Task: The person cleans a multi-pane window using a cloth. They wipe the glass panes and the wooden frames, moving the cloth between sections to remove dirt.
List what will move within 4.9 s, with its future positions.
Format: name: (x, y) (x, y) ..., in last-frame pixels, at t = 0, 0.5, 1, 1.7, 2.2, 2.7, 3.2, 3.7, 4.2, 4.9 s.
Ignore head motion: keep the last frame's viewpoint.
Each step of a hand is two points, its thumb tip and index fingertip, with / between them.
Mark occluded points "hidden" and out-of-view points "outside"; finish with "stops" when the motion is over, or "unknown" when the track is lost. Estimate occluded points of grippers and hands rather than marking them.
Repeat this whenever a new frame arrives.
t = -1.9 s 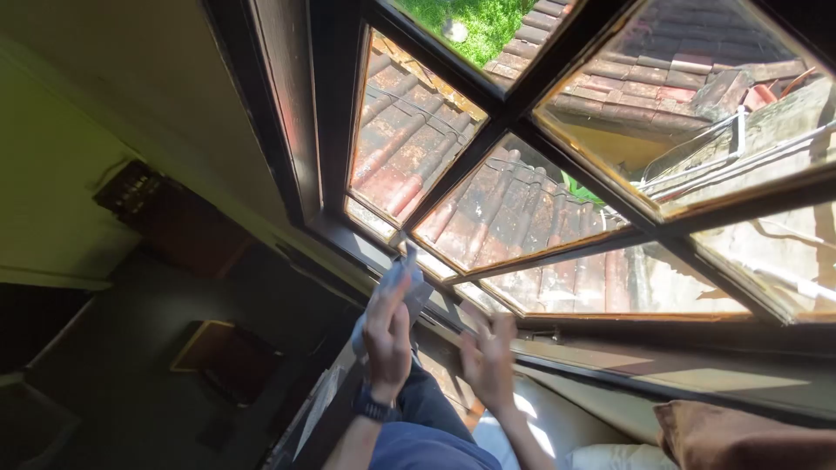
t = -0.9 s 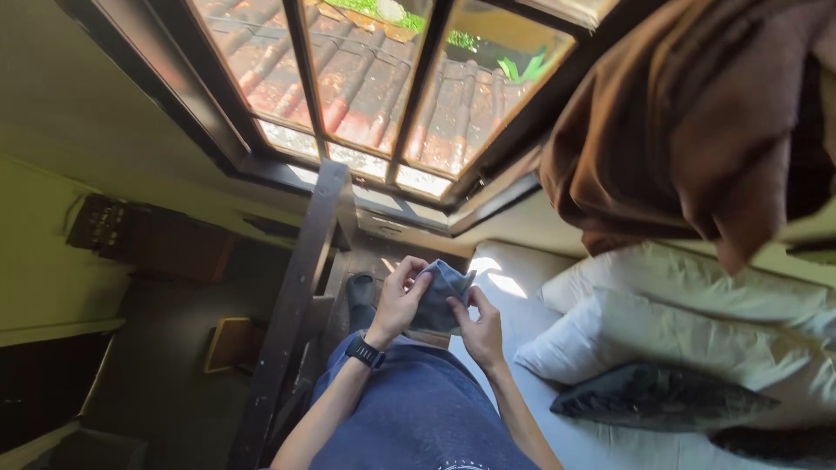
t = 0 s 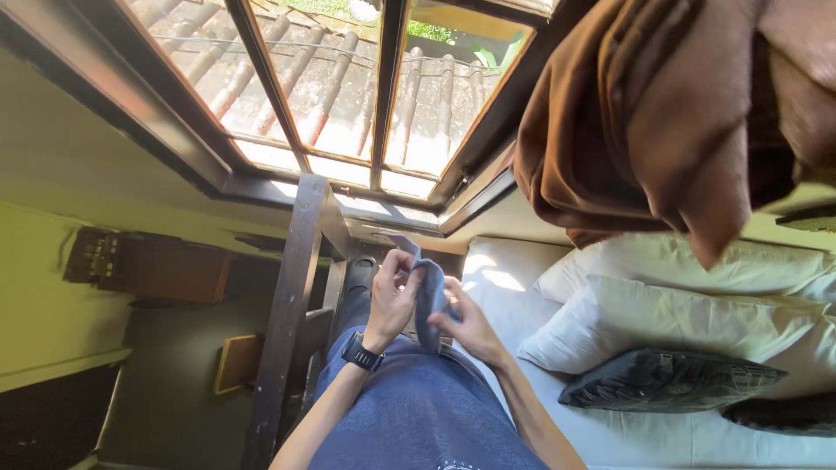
light blue cleaning cloth: (428, 295) (437, 74) outside outside outside outside outside outside outside outside
left hand: (421, 266)/(415, 268) (417, 82)/(442, 49) outside outside outside outside outside outside outside outside
right hand: (415, 326)/(423, 292) (438, 91)/(452, 75) outside outside outside outside outside outside outside outside

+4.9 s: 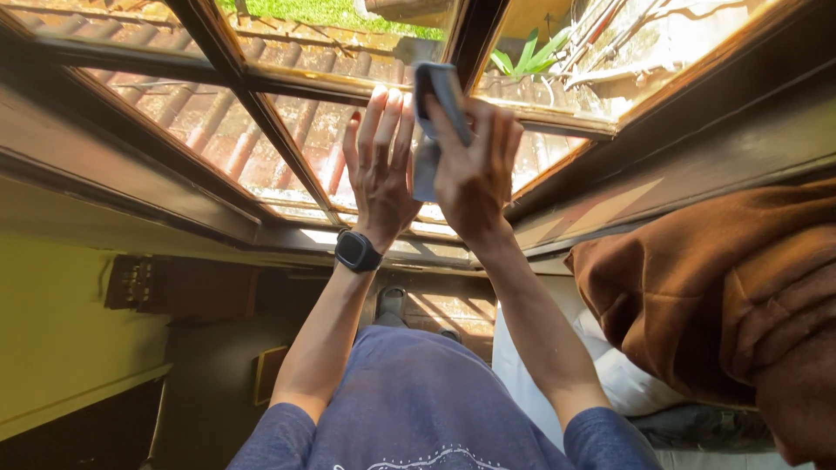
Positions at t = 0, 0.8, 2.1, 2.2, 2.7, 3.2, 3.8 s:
light blue cleaning cloth: (435, 120) (498, 259) (460, 172) (452, 167) (462, 170) (517, 183) (455, 175)
left hand: (408, 145)/(413, 107) (387, 206)/(397, 175) (370, 133)/(383, 115) (370, 134)/(383, 116) (377, 137)/(393, 124) (384, 145)/(392, 127) (373, 142)/(389, 127)
right hand: (455, 124)/(428, 97) (521, 251)/(534, 249) (430, 190)/(433, 178) (431, 190)/(467, 174) (460, 211)/(462, 165) (496, 189)/(488, 177) (458, 195)/(466, 182)

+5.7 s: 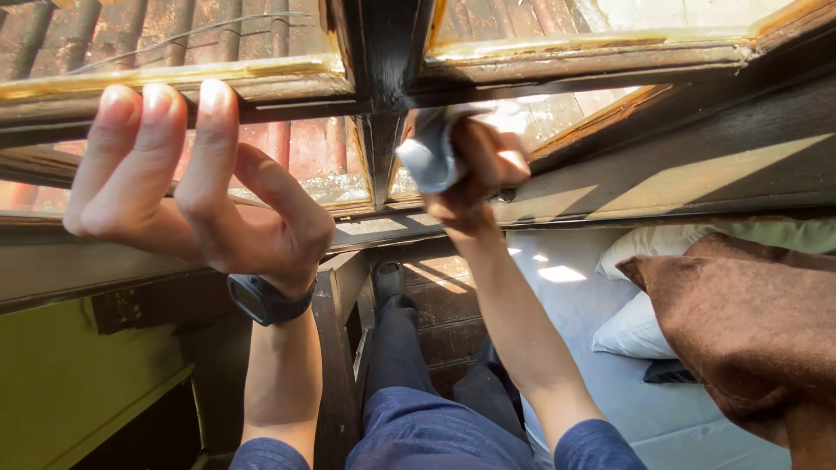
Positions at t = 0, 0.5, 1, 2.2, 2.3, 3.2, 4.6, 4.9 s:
light blue cleaning cloth: (434, 150) (405, 159) (442, 142) (503, 122) (585, 109) (517, 146) (561, 116) (487, 157)
right hand: (482, 145)/(472, 130) (490, 143)/(462, 160) (426, 163)/(481, 155) (518, 165)/(511, 153) (532, 139)/(543, 125) (493, 169)/(532, 150) (513, 158)/(516, 134) (469, 204)/(468, 167)

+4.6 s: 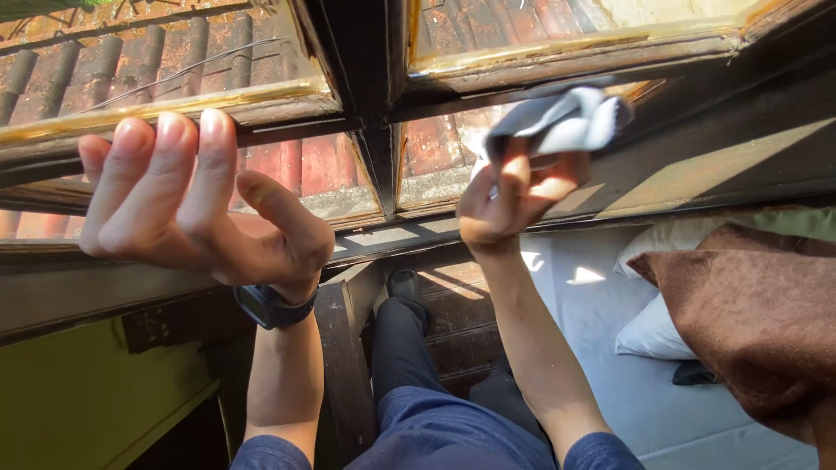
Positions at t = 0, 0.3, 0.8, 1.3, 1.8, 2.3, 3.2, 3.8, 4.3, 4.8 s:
light blue cleaning cloth: (555, 124) (490, 165) (482, 152) (469, 168) (484, 240) (480, 304) (462, 267) (456, 298) (468, 336) (476, 318)
left hand: (225, 177)/(216, 127) (227, 180)/(224, 130) (236, 179)/(233, 137) (238, 186)/(231, 143) (435, 278)/(433, 233) (439, 302)/(446, 278) (407, 300)/(420, 295) (444, 316)/(464, 313) (454, 332)/(471, 342) (462, 346)/(464, 345)
right hand: (512, 166)/(511, 144) (474, 212)/(471, 176) (481, 179)/(492, 181) (465, 205)/(475, 186) (491, 291)/(476, 249) (506, 292)/(511, 267) (510, 295)/(511, 280) (510, 312)/(492, 297) (460, 332)/(465, 326) (468, 323)/(471, 326)

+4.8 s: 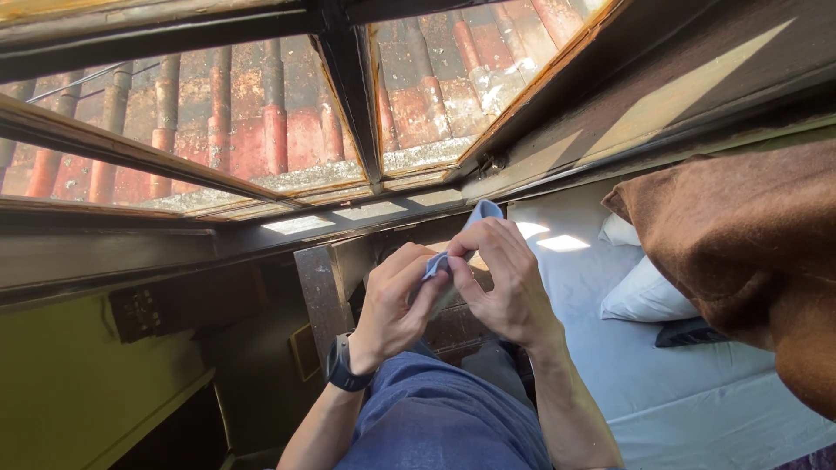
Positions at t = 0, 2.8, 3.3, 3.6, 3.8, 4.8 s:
light blue cleaning cloth: (457, 248) (416, 69) (420, 102) (453, 71) (410, 112) (438, 111)
left hand: (444, 272)/(447, 276) outside outside outside outside outside
right hand: (450, 254)/(453, 256) (463, 97)/(460, 79) (415, 119)/(415, 109) (438, 99)/(449, 127) (404, 130)/(405, 119) (467, 130)/(448, 122)

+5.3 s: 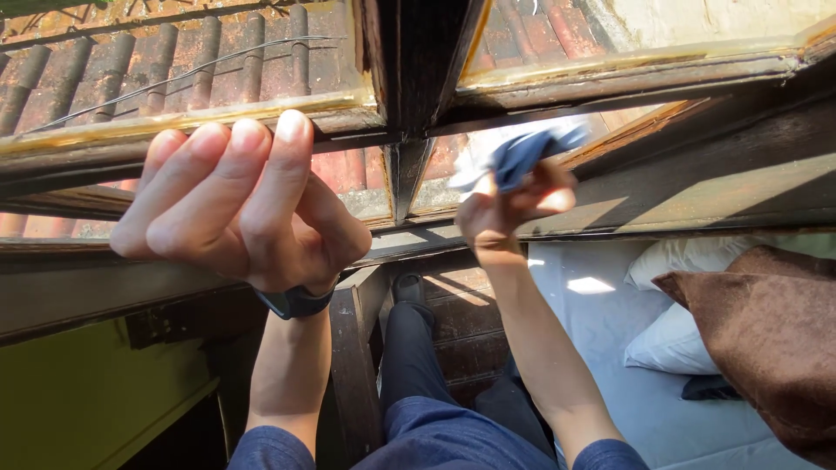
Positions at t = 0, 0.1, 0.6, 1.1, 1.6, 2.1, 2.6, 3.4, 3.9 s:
light blue cleaning cloth: (522, 154) (452, 184) (481, 177) (471, 188) (486, 184) (479, 173) (480, 156) (450, 175) (430, 197)
left hand: (271, 163)/(299, 131) (278, 165)/(309, 128) (289, 157)/(294, 122) (296, 162)/(308, 124) (300, 169)/(312, 129) (299, 174)/(310, 131) (291, 177)/(309, 136) (289, 163)/(301, 118) (289, 158)/(312, 116)
right hand: (497, 173)/(543, 174) (450, 205)/(452, 192) (496, 194)/(494, 174) (472, 208)/(479, 182) (492, 193)/(489, 179) (486, 207)/(476, 169) (471, 165)/(471, 167) (461, 198)/(454, 179) (445, 213)/(424, 199)

